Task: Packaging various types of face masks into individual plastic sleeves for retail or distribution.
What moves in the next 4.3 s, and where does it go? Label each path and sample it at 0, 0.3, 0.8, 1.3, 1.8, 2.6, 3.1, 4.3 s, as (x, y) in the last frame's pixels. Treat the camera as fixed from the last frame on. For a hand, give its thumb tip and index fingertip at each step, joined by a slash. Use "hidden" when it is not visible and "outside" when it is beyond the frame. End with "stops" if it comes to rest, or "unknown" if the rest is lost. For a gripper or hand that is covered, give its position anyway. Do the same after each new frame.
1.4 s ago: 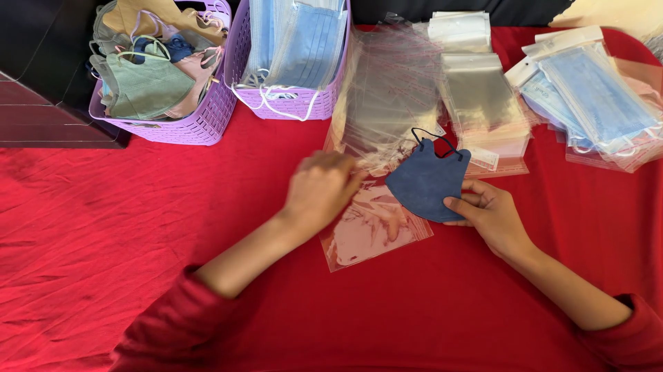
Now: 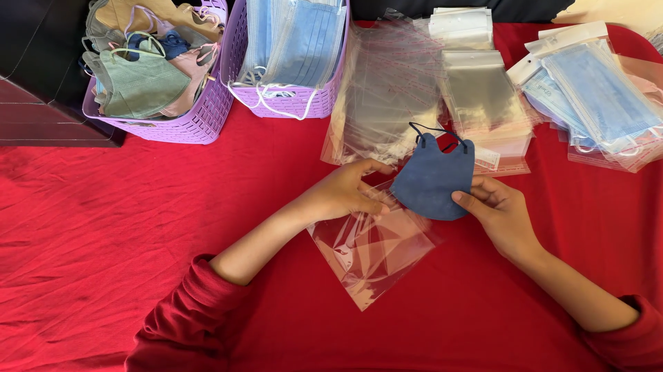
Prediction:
dark blue folded face mask: (433, 183) (436, 182) (417, 205) (402, 227) (409, 206) (433, 173) (430, 174) (436, 187)
clear plastic sleeve: (373, 244) (373, 252) (384, 251) (381, 247) (383, 218) (416, 162) (412, 168) (428, 182)
left hand: (383, 214)/(392, 175) (392, 222)/(399, 174) (404, 213)/(405, 174) (399, 226)/(413, 180) (377, 164)/(388, 174) (417, 205)/(425, 185) (401, 181)/(419, 178) (420, 201)/(431, 210)
right hand: (454, 195)/(448, 186) (455, 191)/(451, 183) (432, 222)/(434, 211) (444, 216)/(439, 209) (443, 219)/(439, 212) (460, 199)/(457, 197) (458, 202)/(454, 200) (460, 203)/(459, 204)

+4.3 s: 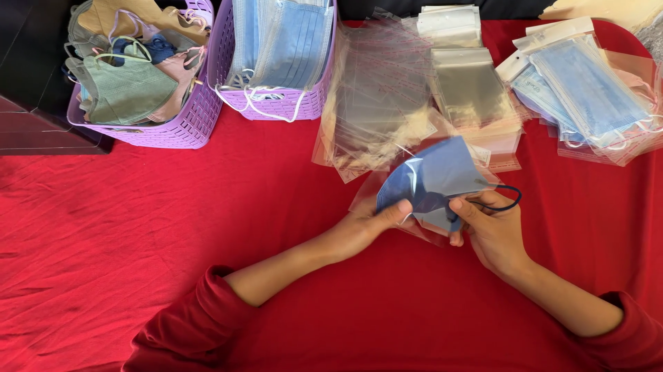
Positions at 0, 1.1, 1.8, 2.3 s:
clear plastic sleeve: (421, 181) (432, 194) (424, 186) (418, 181)
left hand: (413, 201)/(424, 209) (443, 237)/(447, 233) (422, 203)/(421, 218) (408, 194)/(418, 194)
right hand: (454, 202)/(453, 202) (453, 208)/(449, 211) (451, 206)/(452, 204) (454, 208)/(437, 205)

